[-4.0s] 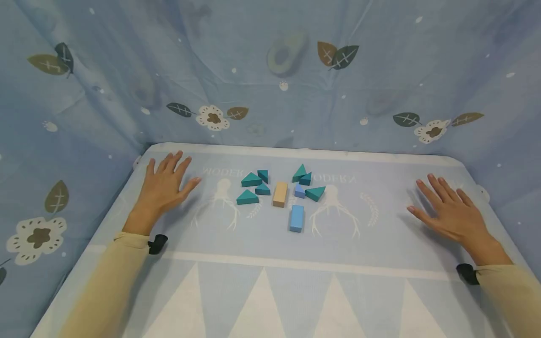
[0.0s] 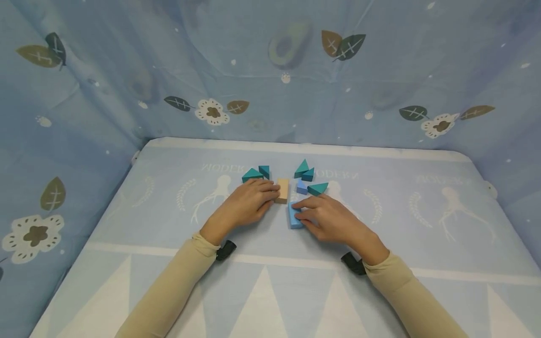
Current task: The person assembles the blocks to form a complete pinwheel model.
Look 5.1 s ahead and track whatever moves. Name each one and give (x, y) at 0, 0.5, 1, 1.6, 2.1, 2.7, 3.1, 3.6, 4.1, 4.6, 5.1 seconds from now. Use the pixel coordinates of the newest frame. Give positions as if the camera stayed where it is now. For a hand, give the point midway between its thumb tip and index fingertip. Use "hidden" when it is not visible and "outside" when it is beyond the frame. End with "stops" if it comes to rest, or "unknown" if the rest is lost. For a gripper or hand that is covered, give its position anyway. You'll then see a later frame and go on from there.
light blue rectangular block: (296, 215) (289, 215) (287, 214) (284, 215) (284, 215) (284, 217) stops
left hand: (274, 198) (274, 198) (275, 198) (274, 199) (274, 201) (274, 204) (275, 205) (275, 206) (276, 207) (281, 211) (282, 225)
right hand: (296, 221) (291, 223) (290, 225) (287, 228) (287, 229) (286, 233) (285, 235) (285, 236) (285, 237) (305, 199) (305, 198)

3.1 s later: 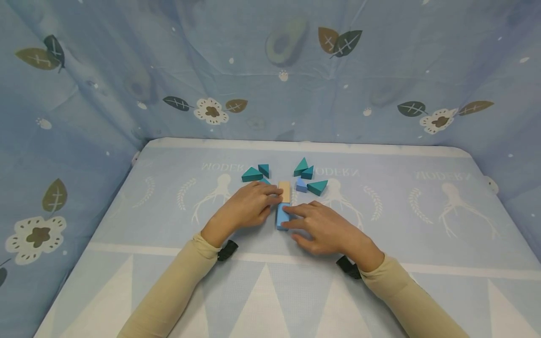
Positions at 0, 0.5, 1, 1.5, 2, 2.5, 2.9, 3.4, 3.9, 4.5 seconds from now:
small periwinkle triangular block: (301, 185) (301, 185) (301, 185) (301, 185) (300, 184) (298, 184) (296, 183) (290, 179) (286, 178) (283, 178)
left hand: (275, 203) (275, 205) (275, 205) (280, 209) (282, 223) stops
right hand: (284, 233) (284, 234) (284, 235) (304, 198) (304, 196) (302, 196) (299, 196) (292, 189) (292, 185) (288, 186)

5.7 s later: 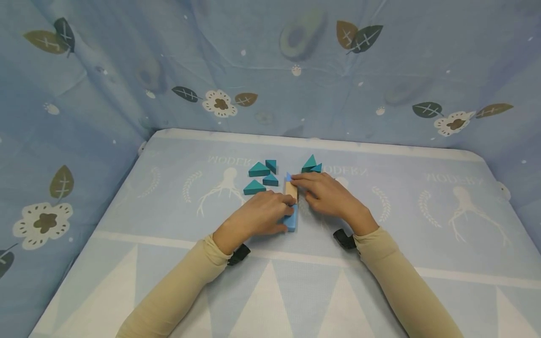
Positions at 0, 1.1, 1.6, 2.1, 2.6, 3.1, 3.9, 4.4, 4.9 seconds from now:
large teal triangular block: hidden (321, 185) (321, 185) (321, 185) (321, 185) (321, 185) (316, 185) (307, 182) (301, 179)
small dark teal triangular block: (317, 168) (317, 168) (315, 170) (319, 169) (325, 166) (328, 164) stops
right hand: (295, 187) (313, 173) (316, 171) (320, 173) (326, 169) (326, 176) (320, 187) (311, 186) (304, 184)

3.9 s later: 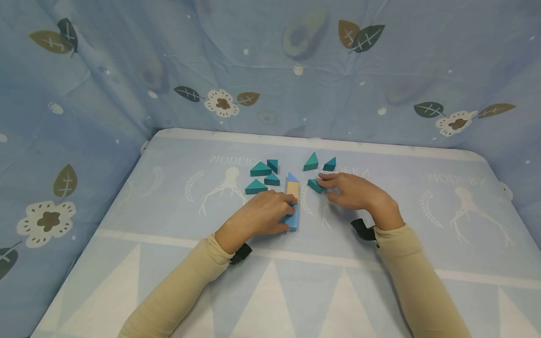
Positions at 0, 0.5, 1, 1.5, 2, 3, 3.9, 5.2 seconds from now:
large teal triangular block: (316, 185) (308, 182) (302, 179) (300, 177) (298, 177) (297, 176) (294, 175) (300, 176)
right hand: (321, 188) (312, 186) (305, 184) (305, 184) (303, 185) (301, 185) (296, 186) (315, 172)

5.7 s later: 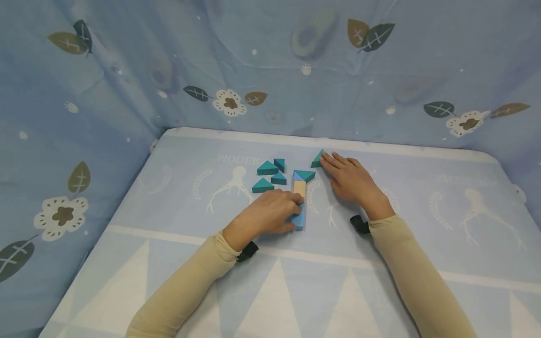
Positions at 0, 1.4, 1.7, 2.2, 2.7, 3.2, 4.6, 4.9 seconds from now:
small dark teal triangular block: hidden (337, 166) (335, 166) (326, 167) (317, 167) (311, 168) (307, 167) (304, 168)

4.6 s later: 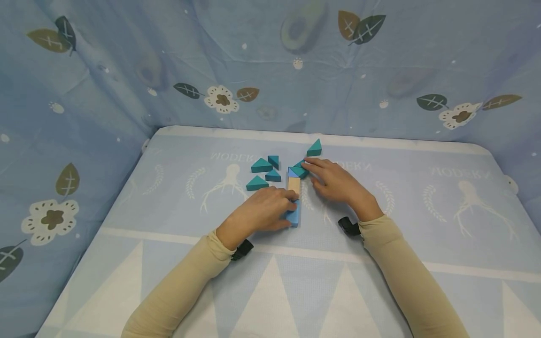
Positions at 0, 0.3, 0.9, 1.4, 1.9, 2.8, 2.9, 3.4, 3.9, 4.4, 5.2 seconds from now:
large teal triangular block: (314, 147) (314, 147) (314, 147) (314, 147) (314, 147) (314, 147) (314, 147) (313, 149) (313, 148) (311, 148) (302, 151)

